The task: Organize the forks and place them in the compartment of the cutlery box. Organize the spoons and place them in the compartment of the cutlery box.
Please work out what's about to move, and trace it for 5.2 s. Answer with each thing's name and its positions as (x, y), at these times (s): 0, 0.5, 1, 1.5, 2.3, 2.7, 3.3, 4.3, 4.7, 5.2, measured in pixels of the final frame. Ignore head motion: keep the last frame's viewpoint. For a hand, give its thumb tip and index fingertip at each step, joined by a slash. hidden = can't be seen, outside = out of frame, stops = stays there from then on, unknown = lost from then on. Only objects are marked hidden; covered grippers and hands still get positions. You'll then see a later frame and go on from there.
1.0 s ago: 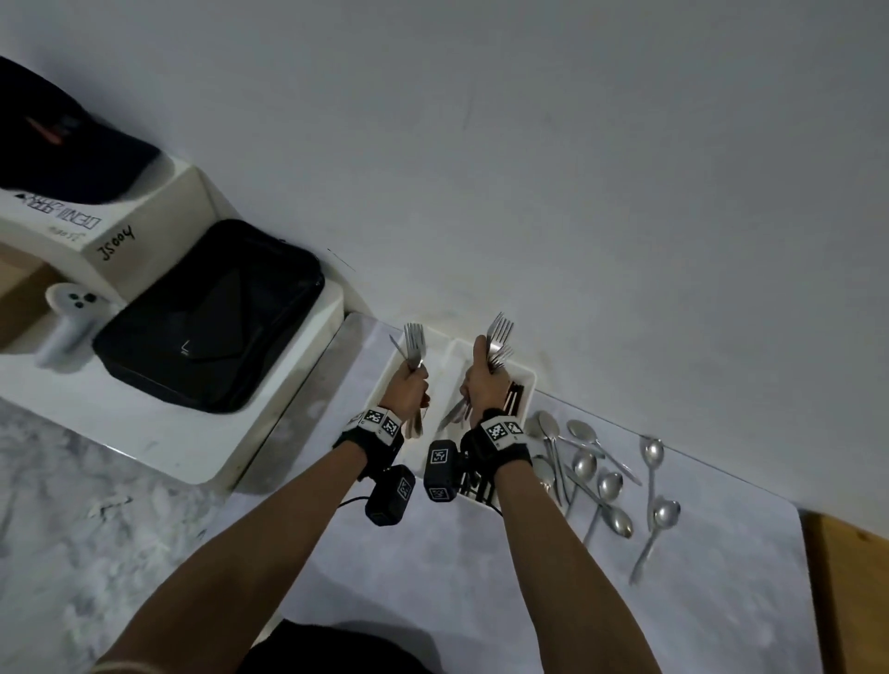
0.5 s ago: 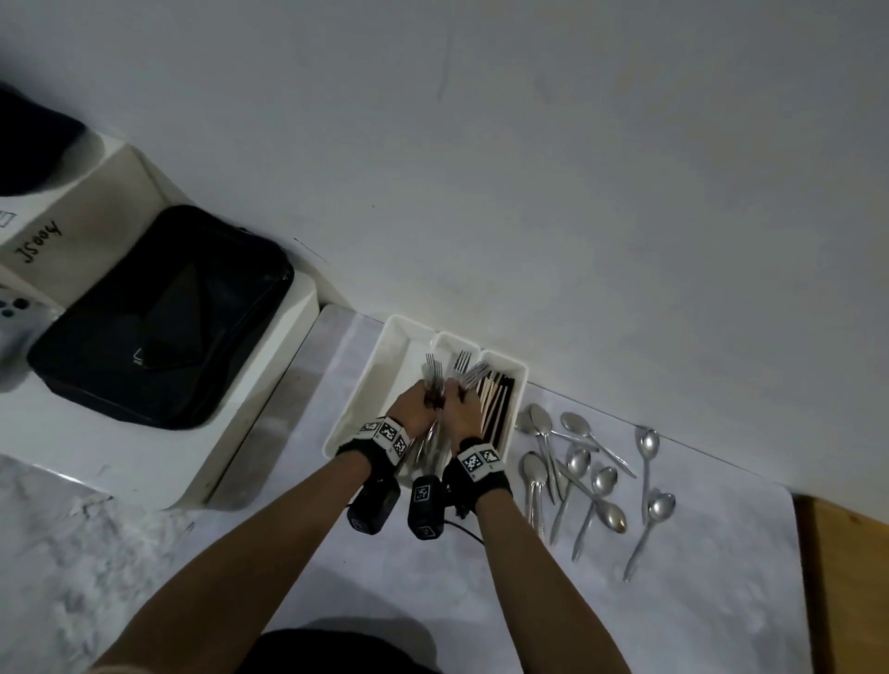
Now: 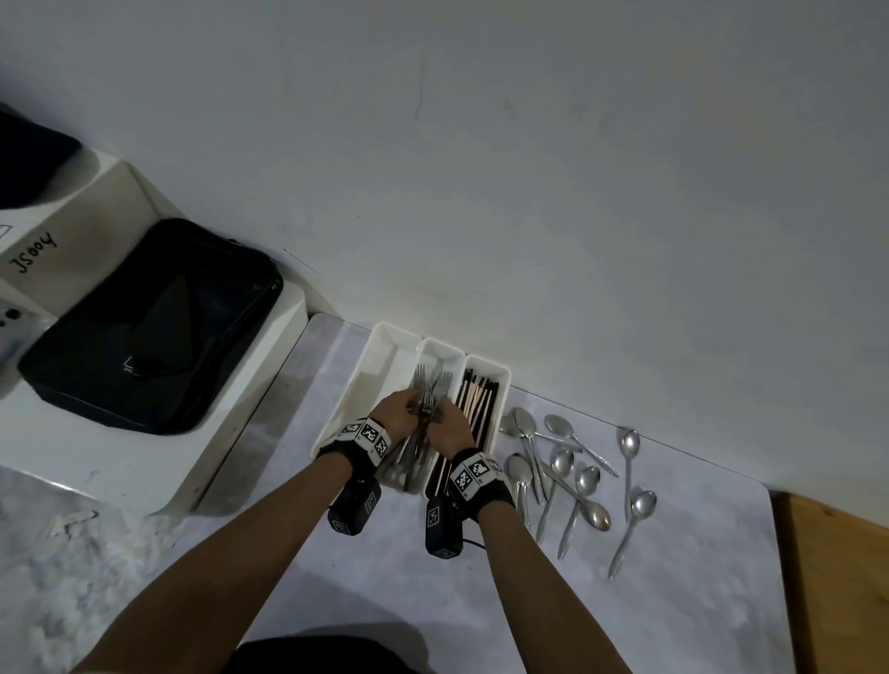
bunch of metal spoons: (551, 484) (551, 484) (551, 484) (543, 488) (549, 485) (537, 473) (557, 486) (545, 484) (537, 491) (528, 503)
bunch of metal spoons: (622, 500) (622, 500) (622, 500) (620, 491) (624, 463) (640, 504) (626, 509) (613, 446) (591, 435) (565, 447)
left hand: (416, 414)/(427, 401) (462, 428)/(467, 413) (544, 500)/(520, 478) (528, 502)/(505, 492) (527, 476)/(512, 477) (545, 474)/(518, 478) (569, 498)/(526, 492) (544, 504)/(531, 496) (534, 505)/(525, 510) (535, 522)/(512, 528)
right hand: (429, 423)/(424, 411) (516, 447)/(514, 425) (589, 515)/(604, 508) (567, 509)/(597, 493) (621, 461)/(614, 461) (662, 519)/(652, 520) (630, 515)/(652, 513) (598, 463)/(624, 461) (603, 467)/(608, 458) (560, 467)/(573, 468)

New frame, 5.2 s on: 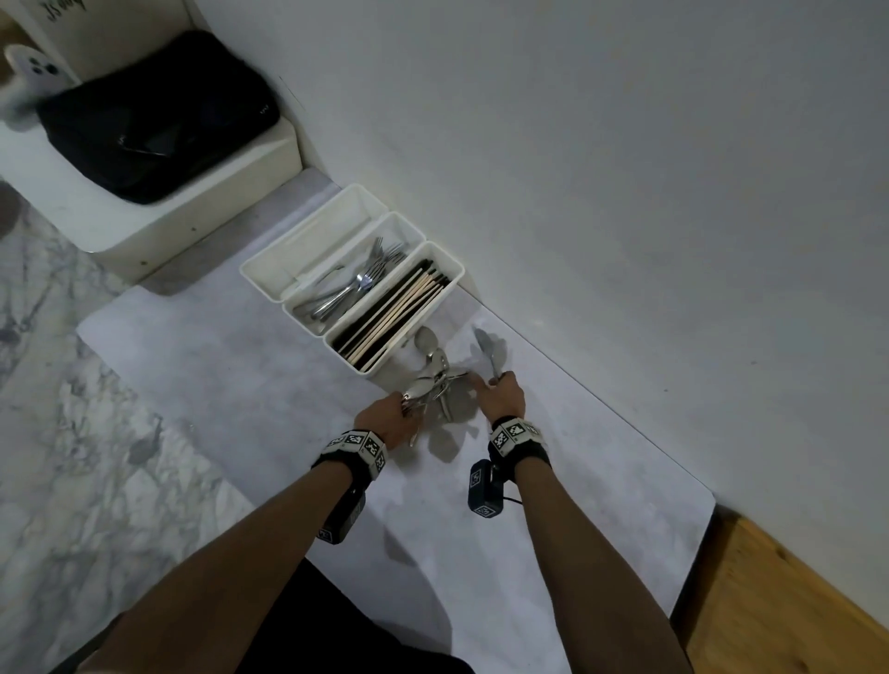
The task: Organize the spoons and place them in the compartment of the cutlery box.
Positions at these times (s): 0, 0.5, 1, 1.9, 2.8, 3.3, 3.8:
bunch of metal spoons: (425, 391) (410, 377) (360, 328) (291, 226) (312, 219) (313, 240) (313, 240)
bunch of metal spoons: (490, 360) (482, 361) (444, 350) (372, 245) (326, 212) (334, 226) (334, 226)
left hand: (422, 408)/(404, 410) (401, 394)/(384, 412) (351, 353)/(332, 382) (297, 248)/(264, 273) (301, 238)/(321, 236) (298, 246)/(292, 210) (317, 292)/(307, 229)
right hand: (474, 373)/(493, 385) (468, 370)/(474, 388) (431, 374)/(449, 375) (370, 258)/(363, 267) (329, 229)/(311, 224) (374, 276)/(431, 272) (364, 310)/(438, 306)

